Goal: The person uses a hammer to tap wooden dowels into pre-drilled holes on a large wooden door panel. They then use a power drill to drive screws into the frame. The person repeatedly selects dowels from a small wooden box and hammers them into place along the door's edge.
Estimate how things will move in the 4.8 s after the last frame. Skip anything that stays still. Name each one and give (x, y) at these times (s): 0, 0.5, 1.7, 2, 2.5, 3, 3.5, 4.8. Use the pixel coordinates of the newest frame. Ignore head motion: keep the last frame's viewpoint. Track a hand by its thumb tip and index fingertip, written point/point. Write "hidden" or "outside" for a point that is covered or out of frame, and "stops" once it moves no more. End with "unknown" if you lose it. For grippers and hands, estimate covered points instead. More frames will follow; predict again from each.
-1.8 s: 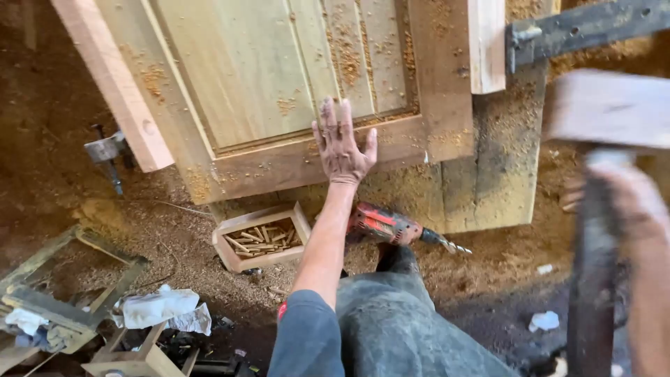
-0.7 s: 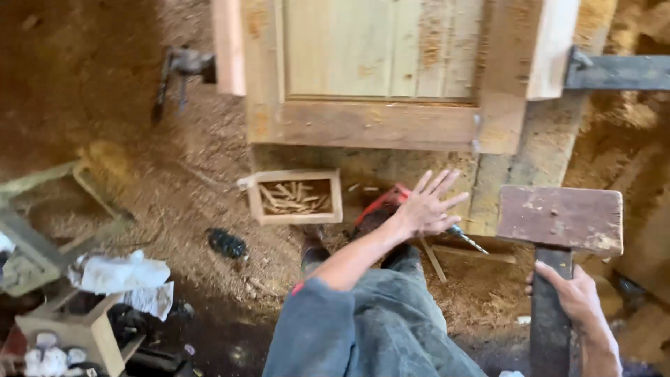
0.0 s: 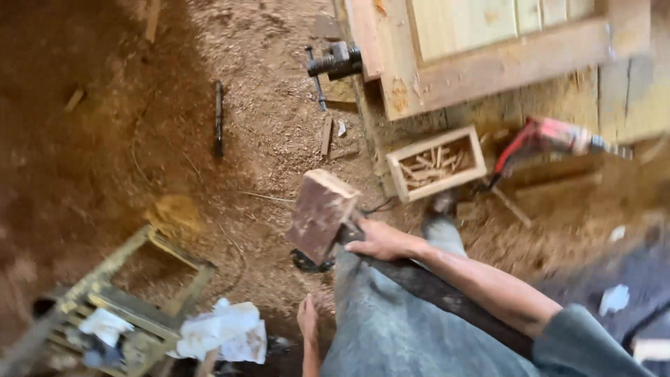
large wooden mallet: (372, 249) (393, 215) (361, 250) (331, 159) (295, 293) (311, 225) stops
metal clamp screw with T-handle: (325, 66) (325, 66) (325, 66) (325, 66) (325, 66) (325, 66) (309, 75) (318, 62)
left hand: (308, 294)/(315, 295) (253, 199)/(254, 193) (247, 10)/(252, 2) (185, 47)/(187, 45) (234, 67)/(235, 58) (250, 45)/(249, 49) (325, 46)/(315, 58) outside
right hand: (349, 246)/(353, 235) (386, 206)/(387, 210) (433, 228)/(426, 227) (408, 151)/(398, 150) (338, 279)/(332, 291) (302, 163)/(306, 167) (315, 72)/(311, 87) (328, 71)/(321, 91)

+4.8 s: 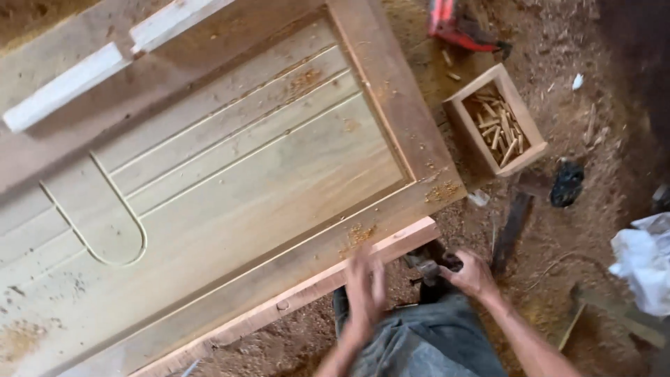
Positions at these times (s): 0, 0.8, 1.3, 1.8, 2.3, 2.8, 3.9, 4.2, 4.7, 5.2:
red corded power drill: (448, 21) (448, 21) (448, 21) (448, 21) outside outside (565, 211) (542, 204) (537, 199) (525, 211)
metal clamp screw with T-handle: (431, 274) (434, 260) stops
left hand: (380, 261)/(374, 246) (419, 4)/outside outside (441, 111)/(415, 88) (443, 111)/(414, 91) (579, 217)/(555, 189) (618, 243)/(581, 233) (572, 226)/(543, 219) (563, 217)/(531, 211) (545, 221)/(522, 215)
right hand: (440, 265)/(454, 265) (506, 247)/(505, 252) (520, 243)/(520, 242) (477, 55)/(487, 1) (506, 22)/outside outside (604, 252)/(599, 225) (576, 244)/(574, 217) (572, 239)/(566, 211) (550, 252)/(547, 223)

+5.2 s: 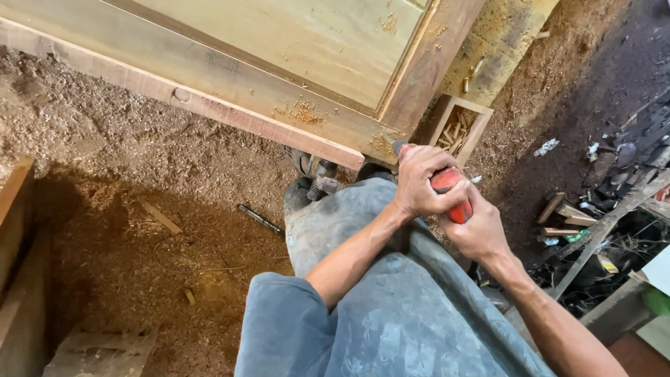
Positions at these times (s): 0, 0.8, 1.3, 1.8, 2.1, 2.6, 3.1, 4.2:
red corded power drill: (442, 183) (430, 173) (425, 171) (438, 179) (446, 201) (446, 199) (432, 194) (417, 187)
left hand: (466, 185)/(455, 174) (453, 176)/(442, 162) (441, 165)/(435, 154) (449, 177)/(442, 173) (467, 210)/(456, 204) (466, 209)/(452, 202) (450, 198)/(442, 187) (428, 185)/(424, 178)
right hand: (434, 213)/(448, 197) (435, 207)/(444, 164) (435, 198)/(437, 155) (438, 212)/(450, 173) (444, 238)/(458, 210) (446, 233)/(457, 217) (440, 230)/(446, 197) (434, 215)/(433, 180)

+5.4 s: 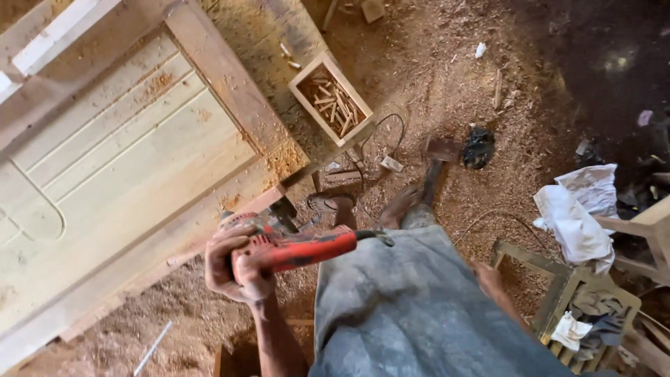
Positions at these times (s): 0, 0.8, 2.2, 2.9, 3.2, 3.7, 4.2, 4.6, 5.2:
red corded power drill: (272, 243) (482, 195) outside outside outside outside outside outside outside
left hand: (248, 260)/(250, 246) (479, 186)/(464, 178) outside outside outside outside outside outside outside
right hand: (468, 255)/(470, 260) (560, 158)/(551, 154) outside outside outside outside outside outside outside

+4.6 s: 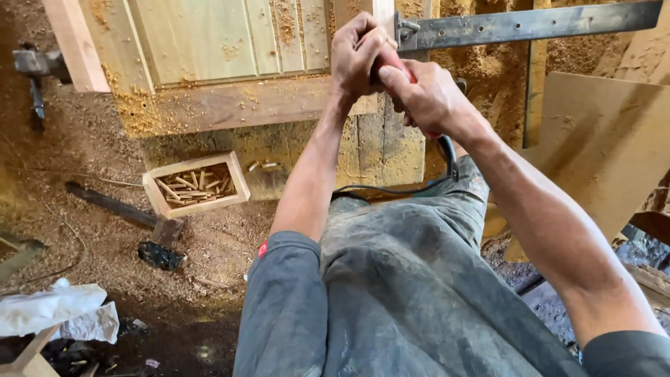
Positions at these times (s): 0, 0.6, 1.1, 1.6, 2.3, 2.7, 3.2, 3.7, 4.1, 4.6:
red corded power drill: (387, 63) (381, 60) (375, 61) (376, 68) (412, 56) (392, 89) (378, 86) (365, 78) (365, 85) (371, 84)
left hand: (379, 38)/(377, 45) (376, 44)/(378, 47) (368, 42)/(370, 47) (366, 43)/(369, 49) (425, 40)/(421, 33) (405, 74)/(399, 78) (390, 70)/(386, 72) (374, 60)/(373, 62) (376, 69)/(371, 70) (393, 73)/(379, 71)
right hand: (384, 72)/(386, 92) (382, 76)/(390, 97) (378, 71)/(379, 83) (378, 72)/(378, 87) (436, 83)/(446, 106) (422, 107)/(431, 124) (408, 102)/(421, 118) (395, 91)/(408, 105) (391, 96)/(402, 107) (391, 100)/(406, 112)

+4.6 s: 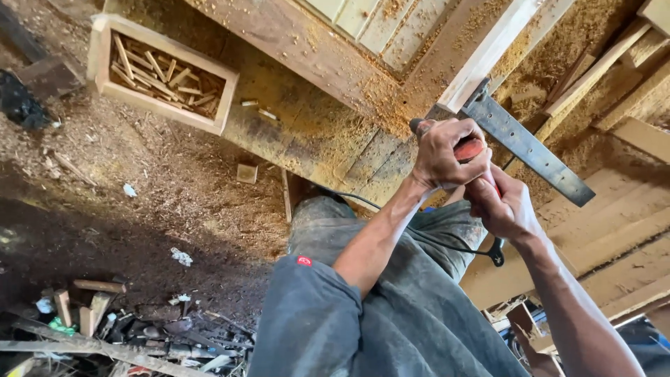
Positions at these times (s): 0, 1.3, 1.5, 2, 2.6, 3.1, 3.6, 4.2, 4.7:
red corded power drill: (466, 153) (375, 254) (350, 231) (323, 193) (337, 165) (347, 161) stops
left hand: (488, 158)/(478, 146) (414, 288)/(418, 276) (375, 263)/(373, 254) (308, 235)/(304, 221) (296, 232)/(296, 230) (247, 177)/(248, 175) (151, 72)/(144, 62) (149, 56)/(146, 49) (131, 52)/(134, 47)
right hand: (471, 179)/(470, 195) (381, 231)/(364, 226) (347, 219)/(342, 225) (315, 199)/(329, 179) (331, 172)/(338, 157) (336, 179)/(351, 153) (332, 198)/(345, 180) (329, 237)/(333, 231) (216, 256)/(221, 251)

